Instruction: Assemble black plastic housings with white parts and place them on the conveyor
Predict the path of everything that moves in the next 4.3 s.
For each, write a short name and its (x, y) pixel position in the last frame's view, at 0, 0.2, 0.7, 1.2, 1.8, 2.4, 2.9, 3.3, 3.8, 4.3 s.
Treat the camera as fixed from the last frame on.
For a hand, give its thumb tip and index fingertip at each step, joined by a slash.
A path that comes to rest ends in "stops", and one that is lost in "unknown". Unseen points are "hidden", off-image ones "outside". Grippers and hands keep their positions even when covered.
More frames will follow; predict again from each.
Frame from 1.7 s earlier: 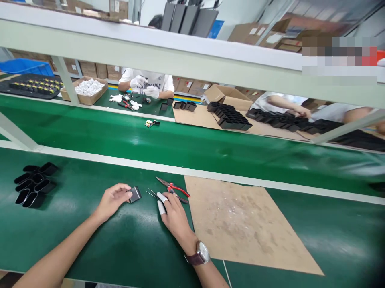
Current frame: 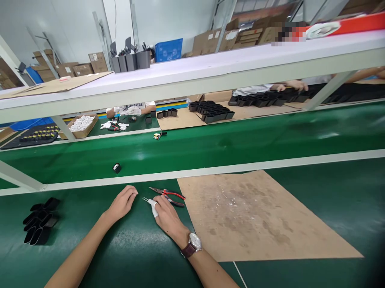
metal tweezers: (149, 201) (154, 197) (160, 203) stops
black plastic housing: (52, 204) (52, 204) (52, 204) (52, 204) (77, 192) (121, 206) (119, 206) (119, 206) (111, 207) (119, 210)
left hand: (135, 194)/(139, 195) (129, 200)/(132, 200) (81, 223)/(84, 219) (55, 222)/(26, 222) (79, 193)/(79, 184) (128, 212)/(120, 192) (117, 210)/(119, 189) (128, 210)/(118, 188) (117, 205)/(113, 191) (101, 197)/(111, 192)
right hand: (159, 207)/(151, 205) (162, 203)/(155, 200) (145, 213)/(139, 209) (131, 216)/(125, 215) (133, 215)/(127, 214) (136, 214)/(128, 214) (136, 214)/(130, 214) (140, 215)/(131, 216) (139, 216)/(130, 217) (137, 217)/(131, 220)

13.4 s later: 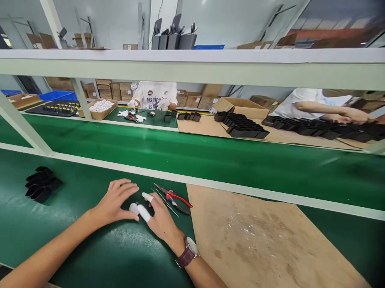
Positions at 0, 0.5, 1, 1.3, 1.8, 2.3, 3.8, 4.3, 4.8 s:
metal tweezers: (167, 202) (167, 202) (167, 202) (167, 202) (167, 202) (167, 202) (158, 195) (143, 210) (143, 209)
black plastic housing: (126, 202) (116, 194) (114, 197) (115, 203) (113, 202) (115, 203) (122, 205) stops
left hand: (138, 218)/(139, 189) (124, 204)/(130, 190) (125, 213)/(128, 184) (124, 210)/(127, 189) (125, 211)/(125, 190) (126, 213)/(129, 193) (126, 215)/(130, 215) (127, 218)/(130, 200) (128, 219)/(130, 201)
right hand: (140, 205)/(141, 193) (136, 213)/(134, 197) (139, 213)/(134, 196) (140, 213)/(135, 199) (137, 215)/(133, 198) (137, 216)/(131, 198) (158, 203)/(151, 195) (150, 212)/(142, 211) (150, 213)/(146, 221)

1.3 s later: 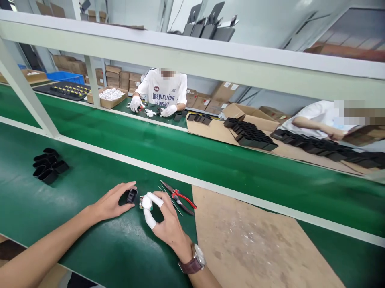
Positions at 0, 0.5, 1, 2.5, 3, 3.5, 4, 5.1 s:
metal tweezers: (171, 201) (171, 201) (171, 201) (164, 191) (149, 204) (149, 203) (149, 205) (157, 198)
black plastic housing: (131, 196) (132, 195) (133, 196) (140, 199) (137, 200) (137, 199) (138, 199) (141, 203)
white plastic part: (146, 202) (142, 202) (140, 202) (139, 200) (137, 203) (138, 202) (139, 203) (141, 206)
left hand: (132, 202)/(136, 182) (133, 203)/(137, 183) (133, 205)/(140, 187) (134, 208)/(138, 208) (134, 210)/(139, 193) (136, 211)/(140, 194) (136, 211)/(140, 195) (136, 214)/(144, 206)
right hand: (150, 207)/(147, 194) (147, 209)/(147, 192) (147, 210)/(144, 192) (166, 200)/(160, 191) (159, 208)/(151, 206) (160, 209)/(155, 216) (160, 211)/(154, 217) (165, 204)/(159, 200)

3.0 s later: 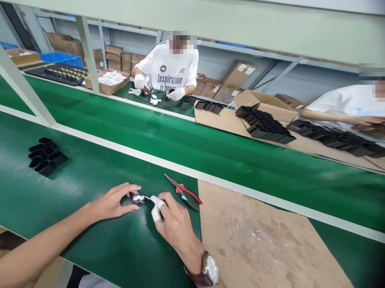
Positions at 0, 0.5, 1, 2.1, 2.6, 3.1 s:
metal tweezers: (151, 199) (152, 198) (151, 200) (161, 193) (156, 195) (178, 205)
left hand: (136, 206)/(140, 189) (137, 208)/(141, 190) (137, 208)/(141, 191) (137, 210)/(146, 204) (135, 209)/(141, 210) (136, 202)/(137, 201)
right hand: (162, 205)/(153, 203) (163, 206)/(157, 213) (164, 209)/(157, 215) (168, 200)/(162, 196) (157, 199)/(152, 191) (145, 209)/(147, 192)

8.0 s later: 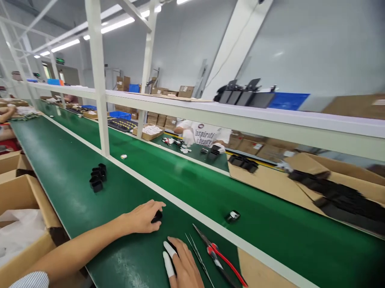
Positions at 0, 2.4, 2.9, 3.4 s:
black plastic housing: (157, 216) (168, 222) (168, 222) (164, 227)
white plastic part: (124, 157) (166, 178) (191, 244) (191, 241)
left hand: (158, 223)/(164, 207) (165, 184)/(166, 173) (179, 241)/(181, 219) (167, 238)/(176, 224)
right hand: (175, 258)/(164, 247) (186, 249)/(186, 231) (187, 258)/(182, 234) (180, 256)/(183, 231)

